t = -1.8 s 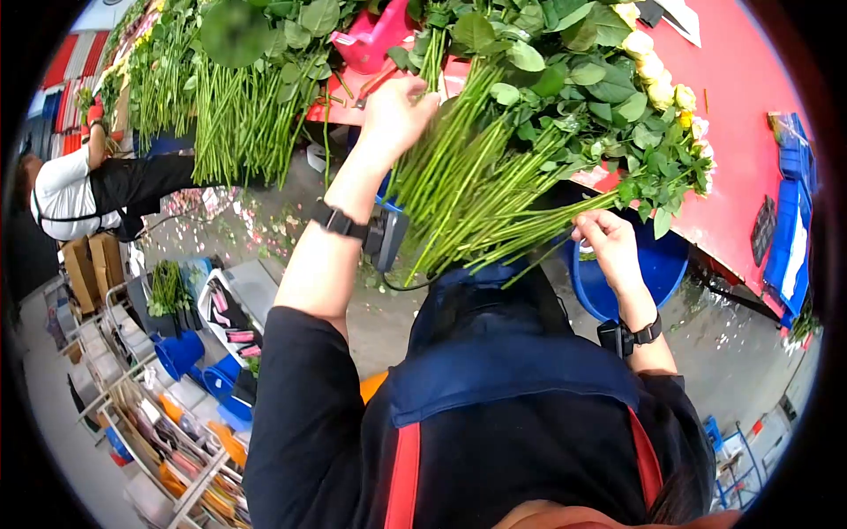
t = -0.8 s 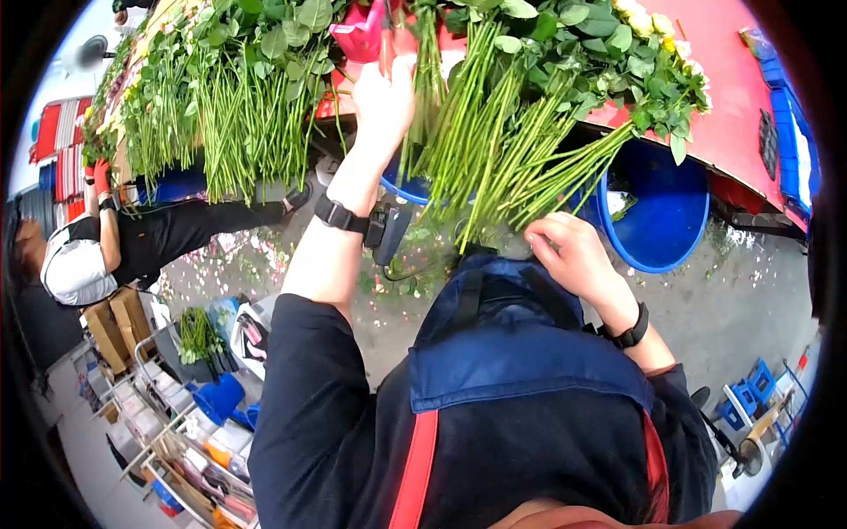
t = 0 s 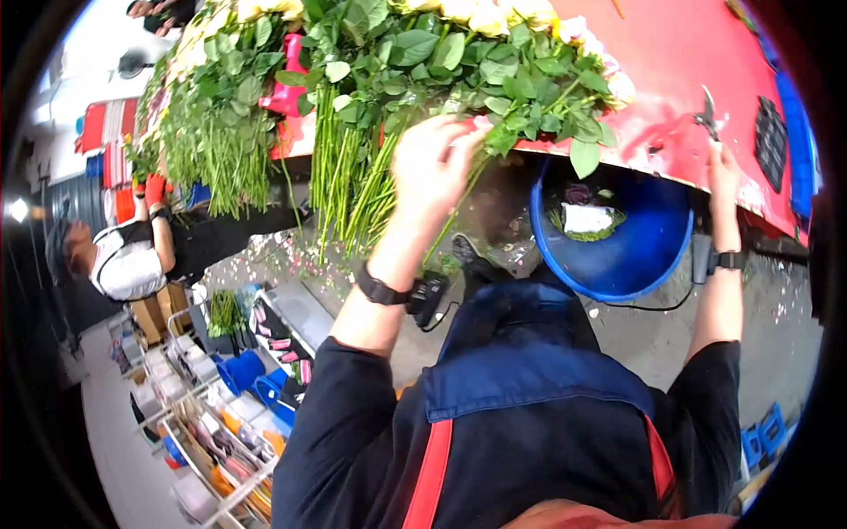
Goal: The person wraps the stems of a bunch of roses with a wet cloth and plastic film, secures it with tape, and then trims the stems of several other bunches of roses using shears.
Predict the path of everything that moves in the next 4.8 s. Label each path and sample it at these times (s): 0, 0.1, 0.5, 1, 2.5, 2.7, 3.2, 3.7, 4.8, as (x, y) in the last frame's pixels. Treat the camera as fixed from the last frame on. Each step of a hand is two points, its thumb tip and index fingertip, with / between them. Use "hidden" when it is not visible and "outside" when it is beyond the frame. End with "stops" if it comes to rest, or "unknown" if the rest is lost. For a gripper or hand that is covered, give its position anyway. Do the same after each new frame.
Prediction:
red-handled pruning shears: (709, 122) (715, 123) (713, 131) (713, 131) (713, 131) (713, 131) (713, 131) (697, 123) (622, 289)
small bunch of yellow and pink roses: hidden hidden hidden (517, 138) (620, 235) (582, 254) (554, 351) (457, 331) (483, 296)
left hand: (475, 144)/(466, 125) (423, 135)/(415, 124) (338, 99)/(314, 89) (306, 138)/(307, 137) (682, 310)/(674, 272) (579, 340)/(572, 294) (572, 371)/(559, 310) (452, 326)/(454, 309) (464, 284)/(475, 280)
right hand: (710, 140)/(707, 147) (718, 139)/(719, 145) (501, 190)/(507, 180) (486, 169)/(495, 169) (663, 333)/(667, 296) (651, 346)/(654, 310) (688, 214)/(689, 209) (686, 162)/(708, 118) (611, 301)/(607, 293)

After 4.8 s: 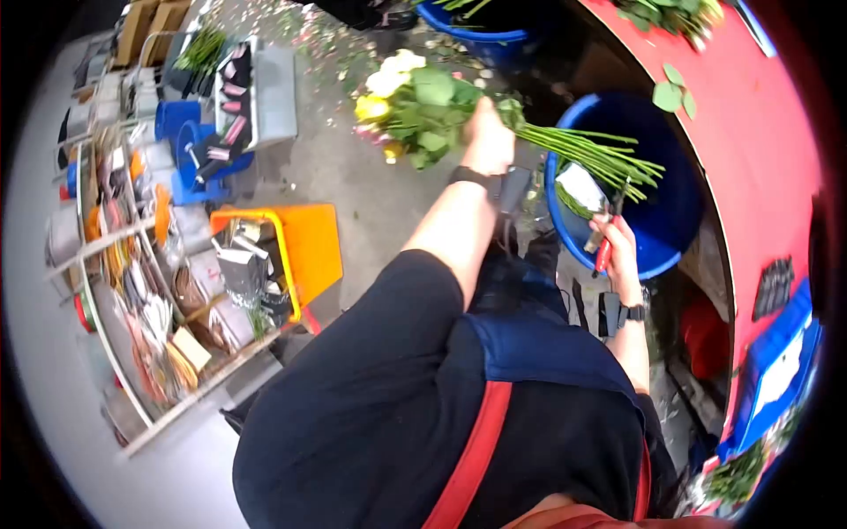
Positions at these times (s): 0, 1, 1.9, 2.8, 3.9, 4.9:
red-handled pruning shears: (611, 227) (611, 212) (611, 228) (612, 222) (609, 214) (727, 270)
small bunch of yellow and pink roses: (483, 126) (497, 137) (490, 151) (481, 150) (483, 143) (744, 127)
left hand: (478, 100)/(488, 107) (471, 111)/(486, 113) (463, 128)/(476, 132) (457, 126)/(473, 127) (464, 120)/(472, 117) (783, 180)/(784, 167)
right hand: (602, 223)/(599, 216) (604, 224)/(611, 201) (604, 236)/(615, 210) (609, 221)/(613, 188) (604, 230)/(603, 209) (728, 277)/(747, 272)

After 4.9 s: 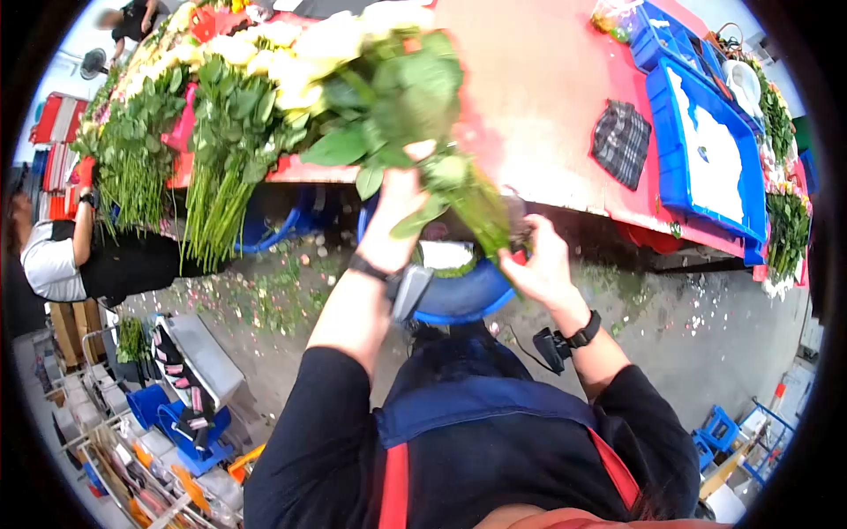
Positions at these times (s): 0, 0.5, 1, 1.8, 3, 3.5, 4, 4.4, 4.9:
red-handled pruning shears: (516, 235) (610, 152) (506, 141) (512, 158) (512, 158) (512, 158) (512, 158) (510, 157) (407, 329)
small bunch of yellow and pink roses: (417, 126) (587, 78) (552, 107) stops
large bunch of cream and yellow roses: (251, 119) (251, 119) (251, 119) (246, 128) (272, 174) (332, 253) (236, 295) (205, 306) (258, 296)
left hand: (432, 142)/(443, 116) (579, 104)/(570, 104) (287, 192)/(286, 191) (221, 160)/(219, 153) (315, 261)/(307, 242) (380, 348)/(379, 299) (313, 354)/(309, 334) (233, 285)/(232, 276) (287, 281)/(280, 273)
right hand: (505, 251)/(522, 220) (605, 167)/(625, 157) (496, 170)/(515, 156) (276, 142)/(279, 143) (333, 245)/(333, 219) (405, 307)/(390, 268) (367, 274)/(373, 255) (499, 187)/(528, 148) (403, 345)/(397, 325)

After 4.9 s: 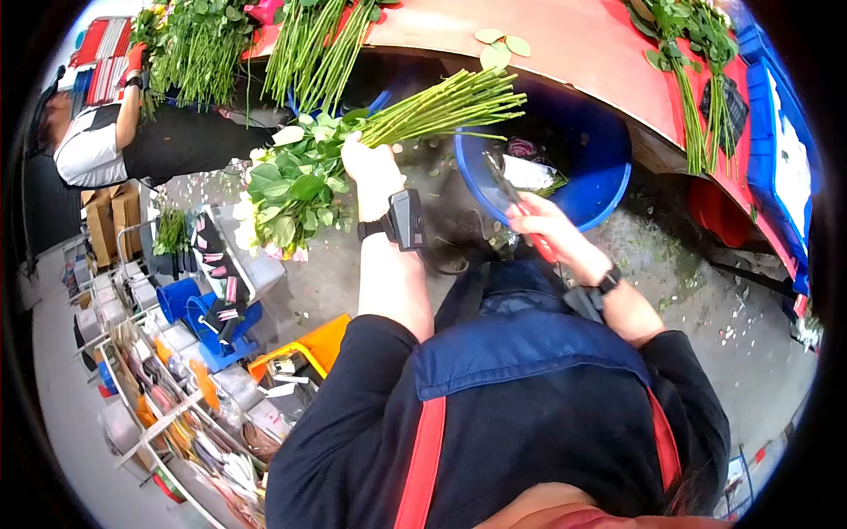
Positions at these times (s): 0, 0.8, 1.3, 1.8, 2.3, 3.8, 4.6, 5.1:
red-handled pruning shears: (520, 208) (514, 210) (518, 213) (521, 202) (520, 195) (512, 176) (509, 172) (508, 178)
large bunch of cream and yellow roses: (351, 145) (379, 179) (391, 173) (391, 177) (396, 182) (400, 187) (402, 195) (399, 199)
left hand: (386, 137)/(379, 128) (395, 158)/(406, 149) (395, 164)/(402, 156) (393, 165)/(403, 158) (401, 173)/(410, 167) (399, 185)/(411, 178) (417, 186)/(421, 194) (404, 190)/(413, 189)
right hand: (515, 223)/(508, 203) (507, 222)/(502, 206) (503, 214)/(500, 200) (513, 220)/(509, 200) (507, 206)/(511, 170) (508, 192)/(500, 155) stops

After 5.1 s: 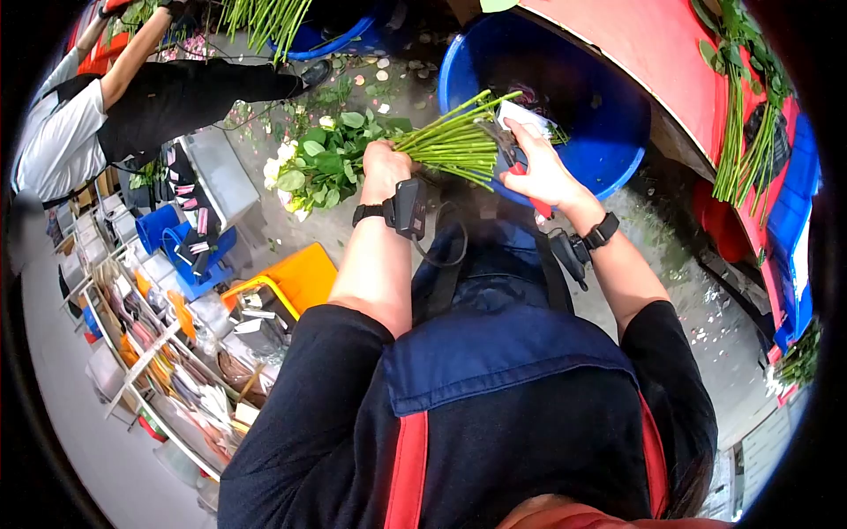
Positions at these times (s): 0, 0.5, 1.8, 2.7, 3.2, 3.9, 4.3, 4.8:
red-handled pruning shears: (513, 159) (528, 161) (661, 46) stops
large bunch of cream and yellow roses: (377, 152) (374, 156) (395, 97) (606, 56) (597, 69) (568, 30) (568, 23) (725, 49)
left hand: (385, 140)/(396, 137) (380, 142)/(387, 138) (446, 110)/(460, 67) (648, 56)/(654, 59) (629, 69)/(635, 69) (603, 75)/(620, 72) (618, 76)/(630, 71) (782, 136)/(780, 126)
right hand: (508, 173)/(509, 122) (517, 179)/(516, 138) (573, 252)/(547, 188) (692, 164)/(664, 141) (684, 153)/(659, 141) (667, 142)/(668, 147) (759, 159)/(757, 162) (777, 173)/(771, 156)

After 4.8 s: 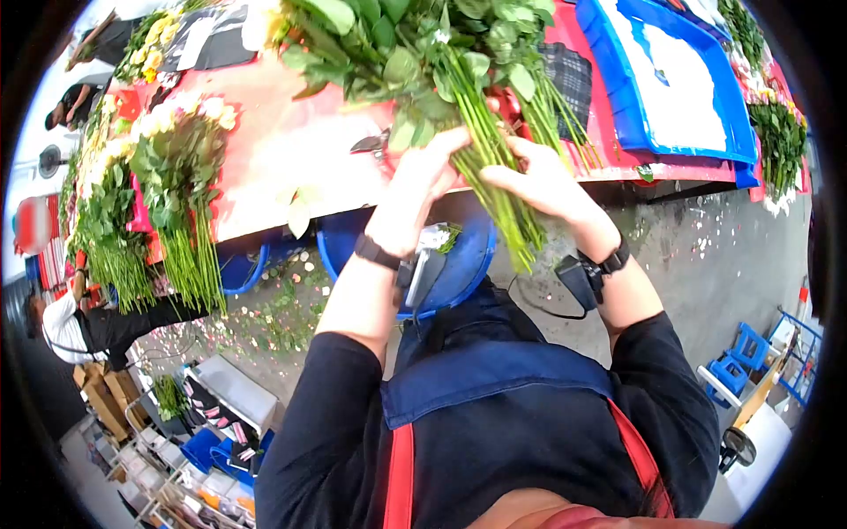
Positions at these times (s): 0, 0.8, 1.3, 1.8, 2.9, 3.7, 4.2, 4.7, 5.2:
red-handled pruning shears: (376, 145) (376, 145) (376, 145) (376, 145) (351, 306) (356, 302) (341, 304) (445, 306) (514, 279)
large bunch of cream and yellow roses: (430, 86) (469, 103) (476, 118) (490, 133) stops
slim bunch of pale yellow roses: hidden (605, 135) (559, 173) (223, 289) (240, 327) (254, 333) (255, 332) (261, 261) (553, 45)
left hand: (473, 124)/(483, 104) (493, 90)/(502, 96) (493, 160)/(475, 145) (271, 266)/(275, 245) (272, 297)/(274, 284) (288, 298)/(289, 288) (282, 299)/(286, 288) (365, 260)/(372, 248) (589, 142)/(581, 142)
right hand: (489, 166)/(494, 145) (598, 117)/(599, 105) (541, 212)/(547, 171) (391, 186)/(397, 135) (350, 317)/(351, 310) (350, 312)/(349, 302) (329, 311)/(333, 306) (421, 298)/(426, 295) (501, 286)/(503, 267)

